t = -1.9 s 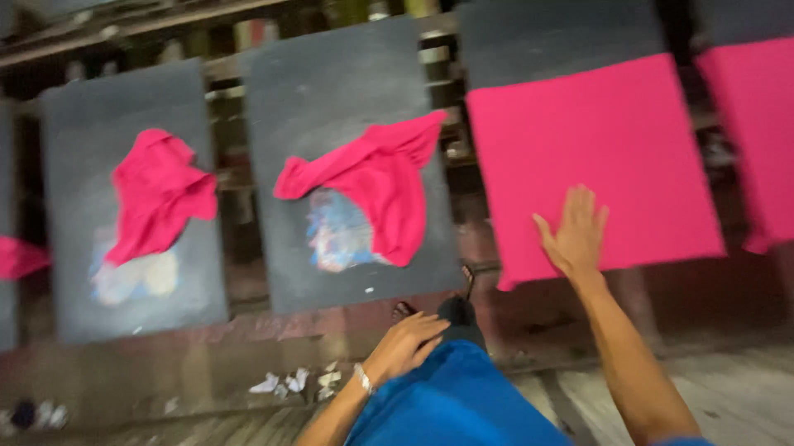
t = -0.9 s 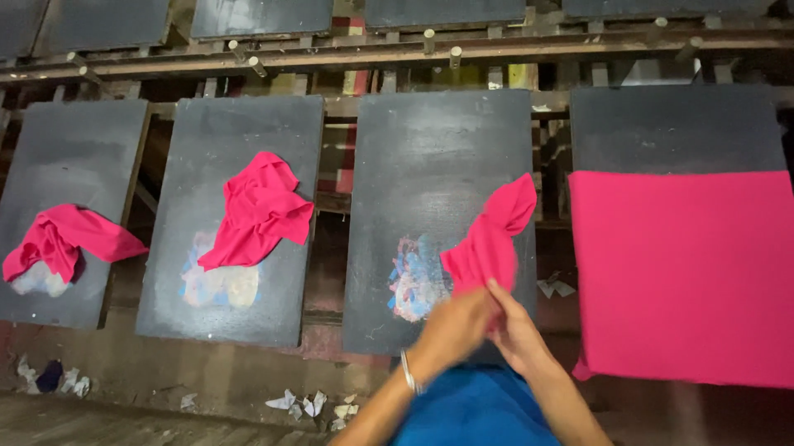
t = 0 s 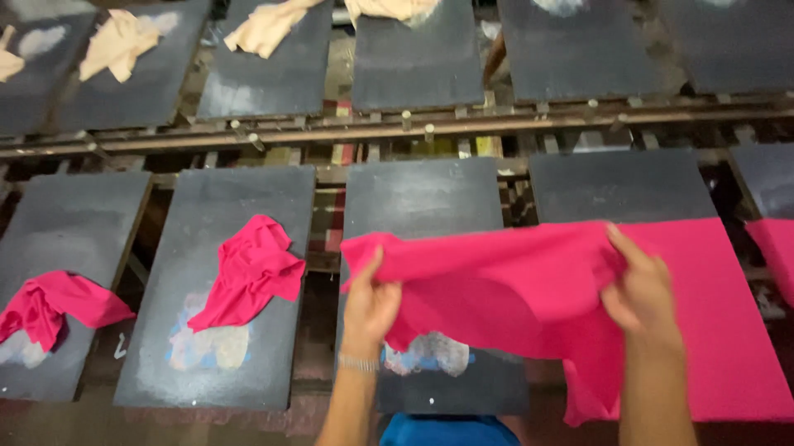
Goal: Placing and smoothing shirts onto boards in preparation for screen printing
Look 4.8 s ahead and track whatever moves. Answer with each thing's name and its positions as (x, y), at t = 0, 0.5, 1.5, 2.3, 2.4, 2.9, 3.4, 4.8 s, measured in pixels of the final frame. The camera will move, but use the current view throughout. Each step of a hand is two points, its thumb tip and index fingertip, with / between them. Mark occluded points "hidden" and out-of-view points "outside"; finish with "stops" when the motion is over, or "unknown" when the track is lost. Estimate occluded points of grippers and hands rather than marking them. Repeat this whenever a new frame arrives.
pink shirt: (496, 291) (439, 177) (424, 310) (425, 314) (425, 315) (417, 314) (415, 300) (382, 311)
left hand: (378, 250)/(383, 242) (305, 167)/(306, 169) (320, 393)/(309, 372) (318, 395)/(315, 383) (319, 346)/(320, 338) (323, 241)/(319, 241) (366, 248)/(354, 234) (229, 255)/(225, 232)
right hand: (608, 232)/(607, 230) (554, 168)/(565, 172) (532, 380)/(532, 386) (542, 384)/(540, 394) (537, 338)/(529, 352) (521, 227)/(525, 230) (479, 241)/(505, 228) (223, 312)/(228, 316)

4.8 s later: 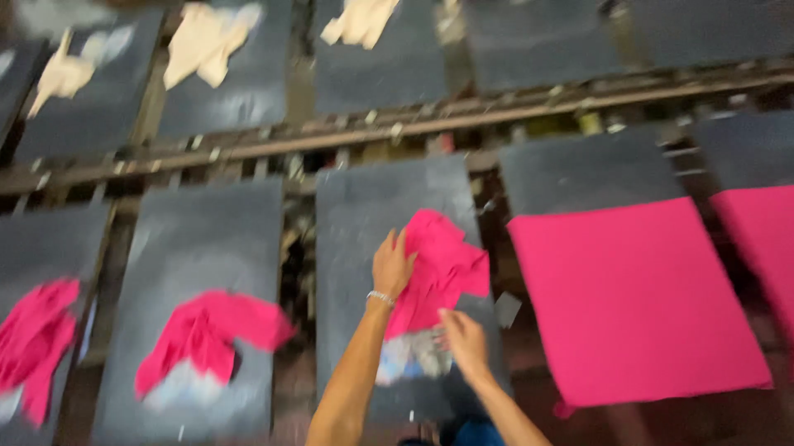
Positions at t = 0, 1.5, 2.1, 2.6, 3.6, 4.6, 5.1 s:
pink shirt: (437, 270) (401, 343) (399, 359) (406, 335) (386, 177) (415, 314) (416, 322)
left hand: (413, 254)/(405, 231) (330, 365)/(334, 359) (332, 351)/(356, 353) (262, 287)/(266, 285) (296, 226)/(273, 213) (313, 403)/(287, 378) (309, 440)/(280, 409)
right hand: (447, 312)/(442, 316) (398, 384)/(409, 359) (422, 388)/(430, 394) (541, 316)/(556, 332) (489, 202)/(503, 203) (535, 392)/(536, 388) (532, 412)/(535, 421)

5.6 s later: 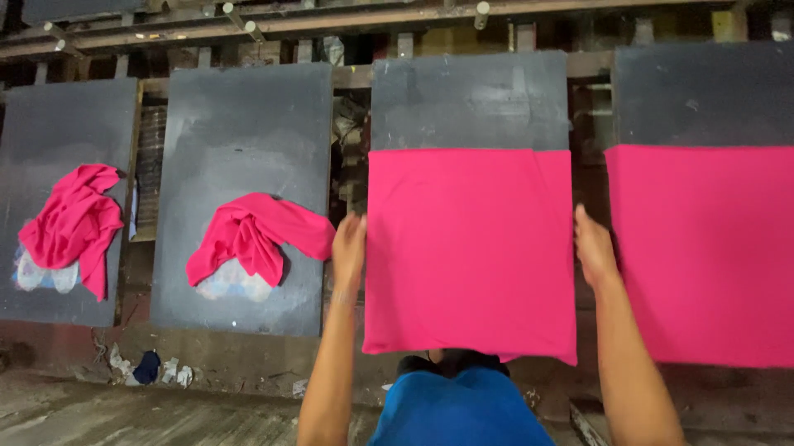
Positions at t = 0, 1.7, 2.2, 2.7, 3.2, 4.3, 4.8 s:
pink shirt: (258, 234) (258, 234) (258, 234) (258, 234) (251, 237) (215, 211) (159, 90)

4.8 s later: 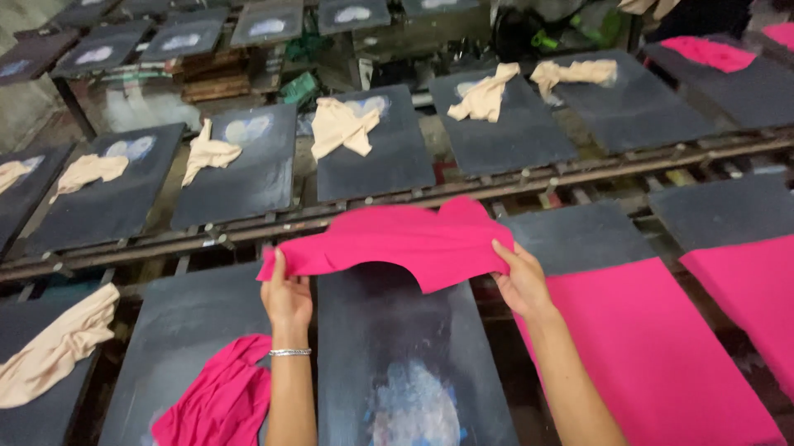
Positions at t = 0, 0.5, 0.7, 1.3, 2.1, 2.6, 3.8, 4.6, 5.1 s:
pink shirt: (397, 242) (402, 313) (401, 343) (406, 423) (407, 385) (398, 360) (311, 418) stops
pink shirt: (221, 399) (221, 399) (221, 399) (221, 399) (221, 399) (221, 399) (221, 399) (217, 412) (175, 438)
left hand: (280, 251)/(279, 251) (321, 392)/(308, 377) (316, 444)/(305, 429) outside (319, 332)/(316, 334) (308, 317)/(308, 321) outside outside/(175, 443) outside/(140, 430)
right hand: (493, 245)/(493, 234) (501, 357)/(503, 355) (515, 388)/(518, 390) outside (480, 302)/(479, 310) (486, 284)/(490, 296) outside outside (175, 441)/(171, 442)

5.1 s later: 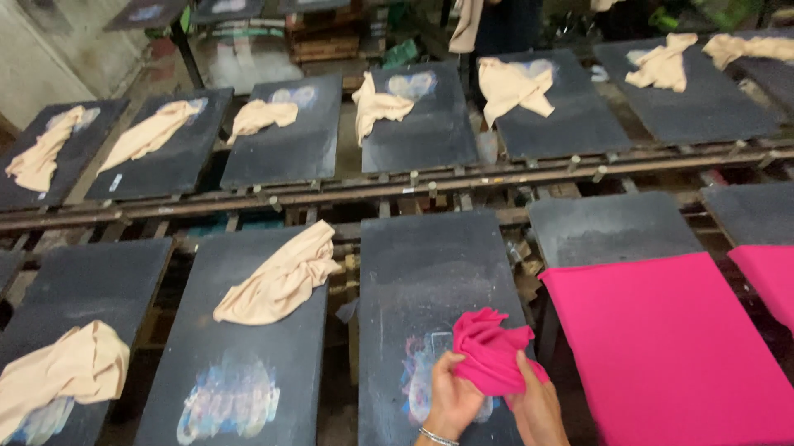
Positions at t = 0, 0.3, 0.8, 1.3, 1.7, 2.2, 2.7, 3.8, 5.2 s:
pink shirt: (493, 353) (518, 367) (541, 354) (563, 329) (475, 224) (432, 253) (442, 295) (454, 359) (445, 333)
left hand: (464, 355)/(474, 340) (493, 343)/(506, 350) (481, 333)/(493, 324) (438, 319)/(448, 312) (356, 170)/(360, 168) (355, 296)/(352, 294) (357, 365)/(346, 352) outside (345, 288)/(343, 297)
right hand: (517, 353)/(504, 354) (521, 374)/(521, 361) unknown

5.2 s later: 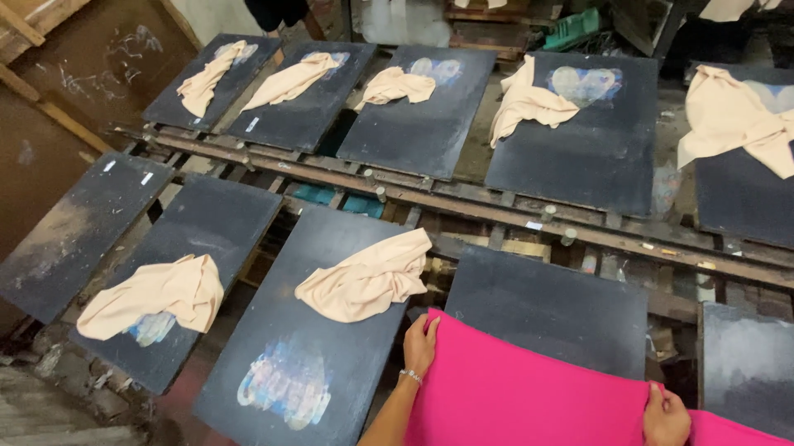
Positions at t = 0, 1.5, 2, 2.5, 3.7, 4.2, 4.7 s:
pink shirt: (527, 396) (555, 434) stops
cream shirt: (366, 278) (366, 278) (366, 278) (381, 273) outside (293, 357) (325, 237)

